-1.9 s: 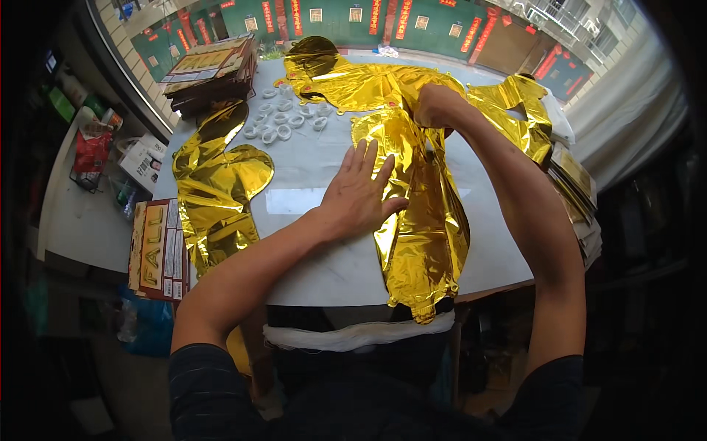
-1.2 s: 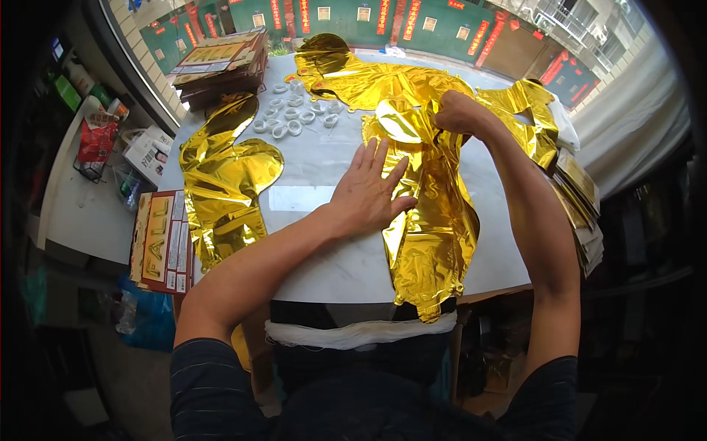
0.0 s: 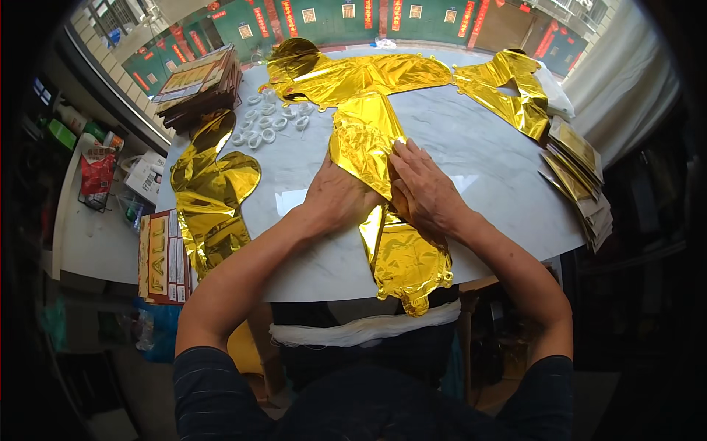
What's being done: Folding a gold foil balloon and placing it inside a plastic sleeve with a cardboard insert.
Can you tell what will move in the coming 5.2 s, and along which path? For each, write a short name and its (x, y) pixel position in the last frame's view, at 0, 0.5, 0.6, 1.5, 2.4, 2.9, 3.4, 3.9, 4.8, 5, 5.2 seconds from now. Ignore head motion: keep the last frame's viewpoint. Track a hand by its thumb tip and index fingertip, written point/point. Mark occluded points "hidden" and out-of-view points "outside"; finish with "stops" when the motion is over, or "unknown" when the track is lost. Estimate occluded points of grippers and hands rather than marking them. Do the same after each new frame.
left hand: (386, 185)/(391, 150) (363, 194)/(364, 167) (348, 204)/(350, 182) (380, 215)/(390, 181) (379, 218)/(389, 180) (397, 201)/(399, 154) (397, 204)/(398, 158) (395, 179)/(395, 134) stops
right hand: (399, 184)/(395, 155) (389, 180)/(387, 151) (389, 180)/(386, 152) (459, 245)/(432, 224) (415, 234)/(406, 194) (414, 239)/(405, 197) (411, 188)/(404, 151) (408, 190)/(404, 151) (393, 112)/(385, 103) (410, 143)/(398, 122) (431, 246)/(421, 192)

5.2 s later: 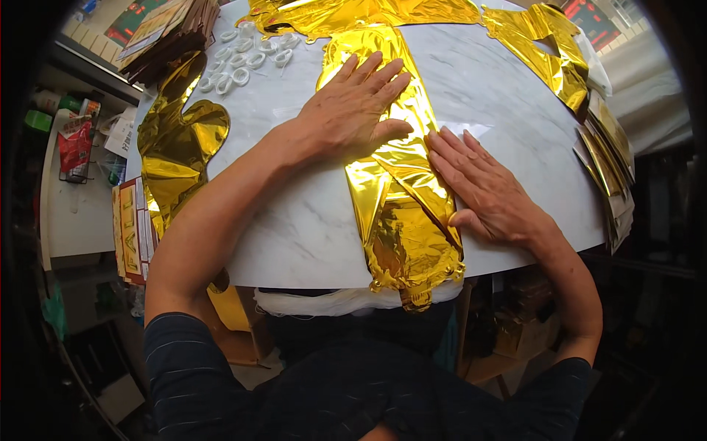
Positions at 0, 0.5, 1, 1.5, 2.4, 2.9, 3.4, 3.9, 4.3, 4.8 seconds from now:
gold foil balloon with red valve: (393, 155) (395, 163) (398, 159) (398, 161) (376, 149) (382, 158) (381, 159) (385, 159) (375, 154) (376, 156)
left hand: (406, 128)/(403, 74) (405, 123)/(400, 70) (412, 122)/(410, 71) (406, 121)/(403, 69) (327, 92)/(305, 83) (343, 60)/(334, 65) (356, 44)/(364, 48) (396, 23)/(399, 35) (382, 26)/(382, 36) (382, 22)/(384, 30)
right hand: (442, 226)/(435, 152) (457, 346)/(448, 268) (396, 315)/(379, 252) (451, 174)/(435, 135) (417, 185)/(418, 145) stops

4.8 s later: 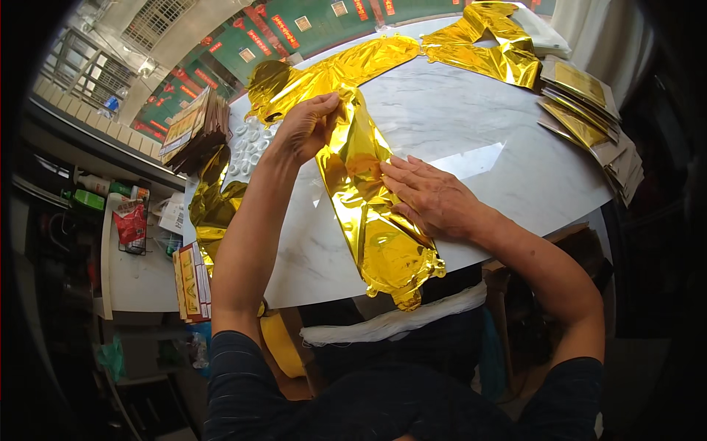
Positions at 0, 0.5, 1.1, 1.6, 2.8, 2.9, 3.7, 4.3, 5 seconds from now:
left hand: (337, 94)/(342, 99) (358, 109)/(352, 104) (357, 123)/(353, 115) (343, 129)/(335, 120) (340, 189)/(350, 168) (339, 192)/(347, 170) (350, 220)/(358, 185) (350, 220)/(358, 187) (347, 222)/(362, 199)

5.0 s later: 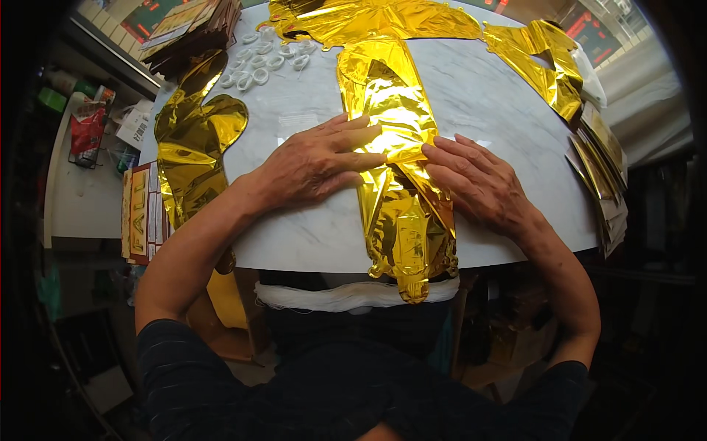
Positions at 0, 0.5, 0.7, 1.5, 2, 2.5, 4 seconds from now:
gold foil balloon with red valve: (399, 157) (394, 116) (393, 93) (383, 91) (379, 127) stops
left hand: (354, 180)/(382, 159) (353, 169)/(379, 148) (350, 155)/(376, 132) (355, 156)/(332, 88) (342, 190)/(329, 132) (345, 182)/(326, 127) (393, 171)/(389, 107)
right hand: (447, 190)/(433, 166) (441, 150)/(428, 146) (423, 105)/(428, 126) (409, 95)/(424, 117) (409, 132)/(422, 157) (425, 173)/(424, 137) (421, 168)/(426, 153)

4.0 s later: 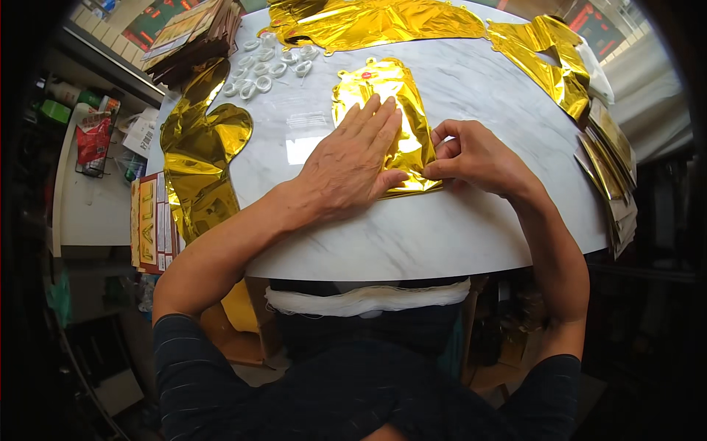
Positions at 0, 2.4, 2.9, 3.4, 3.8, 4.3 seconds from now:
left hand: (401, 177)/(395, 113) (394, 185)/(402, 118) (396, 184)/(402, 123) (394, 183)/(403, 125) (400, 183)/(404, 127) (402, 183)/(414, 130)
right hand: (429, 174)/(434, 158) (430, 226)/(417, 154) (430, 224)/(414, 157) (432, 221)/(416, 157) (433, 234)/(428, 171) (428, 242)/(428, 173)

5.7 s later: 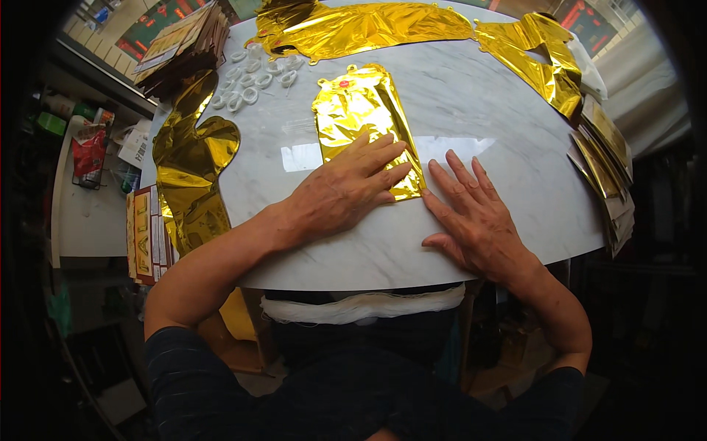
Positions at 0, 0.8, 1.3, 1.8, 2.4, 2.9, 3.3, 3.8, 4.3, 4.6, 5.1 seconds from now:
left hand: (386, 198)/(411, 166) (389, 199)/(415, 167) (387, 203)/(409, 157) (384, 205)/(407, 151) (387, 206)/(410, 150) (384, 203)/(406, 149) (385, 204)/(405, 145) (384, 203)/(402, 143) (383, 204)/(400, 143) (383, 204)/(400, 144) (382, 206)/(402, 149)
right hand: (427, 243)/(429, 191) (428, 189)/(426, 135) unknown

